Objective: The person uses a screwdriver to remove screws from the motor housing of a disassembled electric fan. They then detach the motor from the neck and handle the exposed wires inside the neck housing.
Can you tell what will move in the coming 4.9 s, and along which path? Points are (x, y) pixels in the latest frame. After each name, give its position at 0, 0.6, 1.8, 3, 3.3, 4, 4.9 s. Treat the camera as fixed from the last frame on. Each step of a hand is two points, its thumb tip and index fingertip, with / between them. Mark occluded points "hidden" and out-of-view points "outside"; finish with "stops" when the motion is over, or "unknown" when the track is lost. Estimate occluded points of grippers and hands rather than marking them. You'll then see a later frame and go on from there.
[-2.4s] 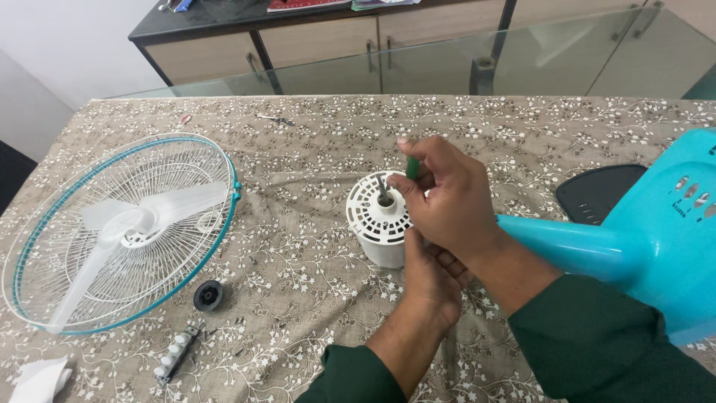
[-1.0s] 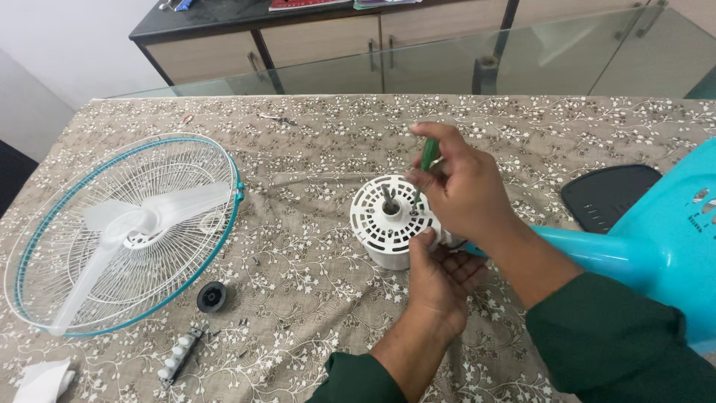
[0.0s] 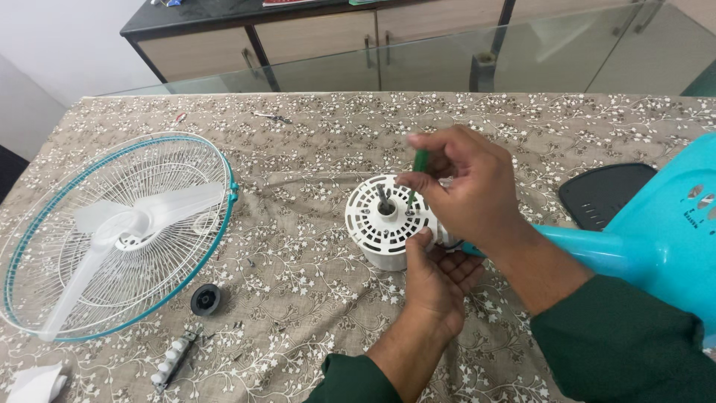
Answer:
green-handled screwdriver: (418, 170) (385, 181) (395, 176) (398, 173) (412, 173) (425, 167) (535, 294)
right hand: (399, 177)/(408, 141) (377, 190)/(365, 152) (384, 189)/(372, 151) (396, 181)/(385, 145) (392, 184)/(401, 147) (410, 176)/(428, 132) (579, 226)/(542, 250)

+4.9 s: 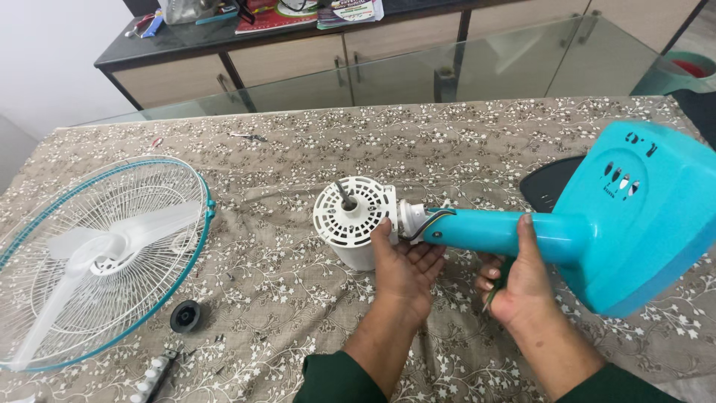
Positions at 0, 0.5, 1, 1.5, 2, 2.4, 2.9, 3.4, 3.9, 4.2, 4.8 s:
teal fan body with white motor: (526, 236) (523, 233) (525, 228) (526, 224) stops
left hand: (384, 221)/(423, 228) (453, 295)/(435, 273) (421, 249)/(418, 198) (422, 226)/(431, 202) (426, 247)/(429, 199) (436, 239)/(437, 203) (458, 198)/(447, 189) (436, 196)/(458, 193) (453, 194)/(440, 190) (444, 201)/(435, 199) (430, 196)/(449, 195)
right hand: (530, 213)/(502, 238) (539, 215)/(502, 232) (522, 210)/(509, 228) (522, 210)/(516, 228) (521, 205)/(515, 224) (523, 206)/(517, 226) (517, 209)/(514, 226) (514, 211)/(510, 225) (516, 208)/(510, 226) (519, 209)/(509, 230) (518, 209)/(505, 231)

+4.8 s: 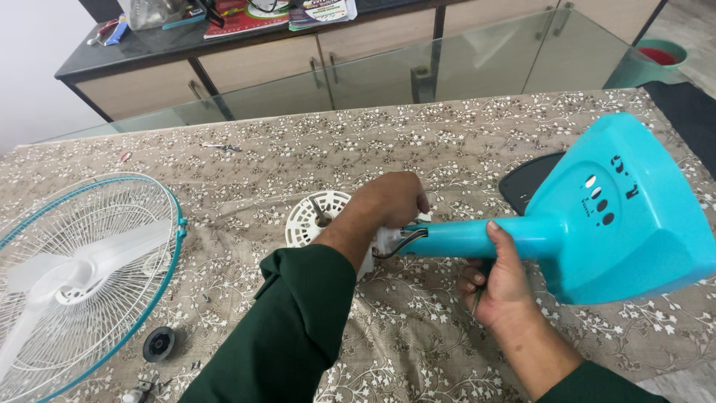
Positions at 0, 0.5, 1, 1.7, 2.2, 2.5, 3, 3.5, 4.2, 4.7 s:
left hand: (406, 213)/(425, 210) (438, 203)/(416, 214) (404, 216)/(431, 221) (410, 224)/(417, 213) (422, 203)/(404, 210) (426, 218)/(406, 225) (426, 206)/(401, 218) (408, 221)/(418, 221) (403, 222)/(418, 217) (415, 214)/(411, 217)

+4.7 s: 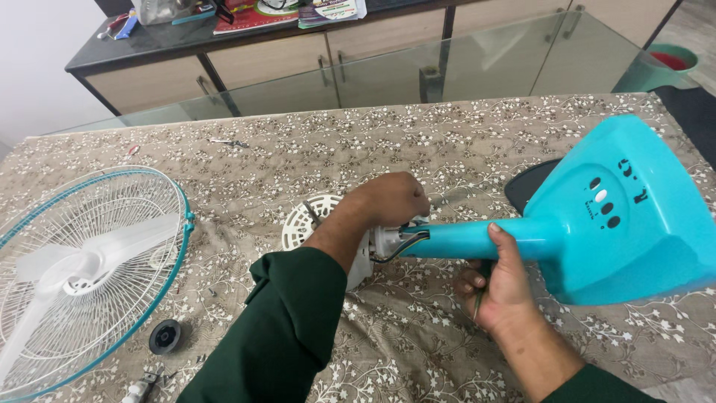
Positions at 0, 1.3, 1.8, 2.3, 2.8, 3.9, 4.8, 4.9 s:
teal fan body with white motor: (508, 238) (504, 246) (504, 246) (496, 248) (494, 248) (490, 248) (465, 209) (457, 205)
green-handled screwdriver: (481, 290) (457, 312) (413, 232) (361, 202) (345, 199) (427, 198) hidden hidden
left hand: (422, 211)/(418, 214) (439, 174)/(439, 160) (295, 214)/(263, 177) (338, 260)/(303, 200) (339, 260)/(310, 205) (353, 286)/(255, 217) (342, 225)/(278, 181) (334, 215)/(278, 163)
right hand: (494, 227)/(484, 245) (460, 248)/(441, 274) (407, 217)/(413, 202) (345, 196)/(361, 176) (336, 212)/(333, 160) (419, 196)/(432, 166) (430, 233)/(408, 187) (420, 227)/(400, 181)

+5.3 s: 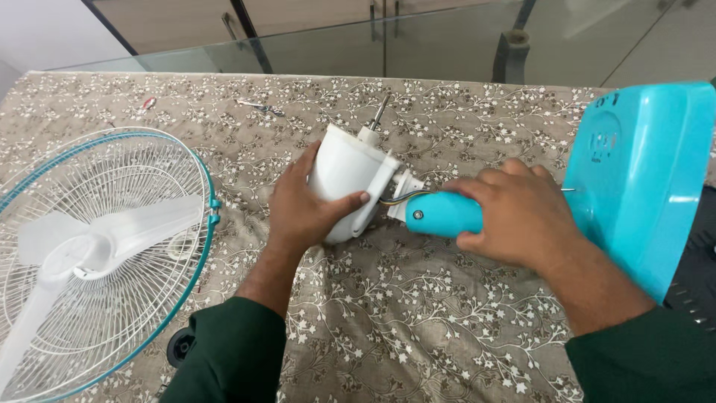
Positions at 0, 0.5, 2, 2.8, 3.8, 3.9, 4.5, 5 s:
teal fan body with white motor: (509, 213) (483, 185) (385, 278) (361, 263) (344, 257) (344, 257) (344, 257) (351, 259)
green-handled screwdriver: hidden (667, 223) outside (579, 383) (571, 368) stops
left hand: (367, 199)/(316, 140) (350, 166)/(308, 143) outside/(373, 363) (358, 380)/(332, 344) (362, 402)/(353, 381) (372, 394)/(377, 381) (375, 331)/(384, 328) (370, 339)/(385, 326)
right hand: (464, 243)/(449, 186) (602, 196)/(659, 179) outside/(375, 393) (480, 359)/(492, 342) (380, 385)/(379, 393) (384, 390)/(382, 393) (391, 392)/(401, 399) (400, 376)/(394, 382)

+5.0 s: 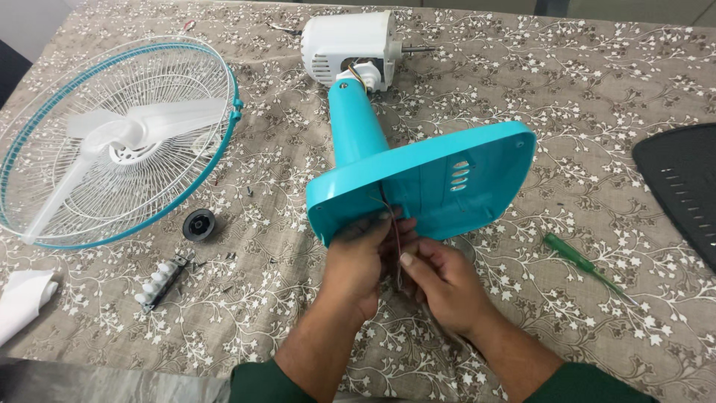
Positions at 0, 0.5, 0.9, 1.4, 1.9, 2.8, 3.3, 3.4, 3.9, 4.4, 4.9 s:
left hand: (383, 216)/(399, 211) (376, 216)/(391, 219) (380, 193)/(390, 202) (389, 194)/(394, 204) (384, 208)/(394, 213) (397, 219)/(395, 224) (384, 214)/(396, 216) (386, 212)/(399, 218) (387, 212)/(402, 215) (411, 235)/(424, 237) (413, 230)/(428, 235)
right hand: (406, 259)/(399, 266) (403, 267)/(401, 267) (402, 270)/(402, 268) (398, 266)/(397, 259) (402, 231)/(396, 229) (413, 235)/(410, 235) (407, 246)/(402, 243) (406, 243)/(404, 240) (421, 253)/(418, 238) (433, 209)/(422, 211) (412, 202)/(417, 215)

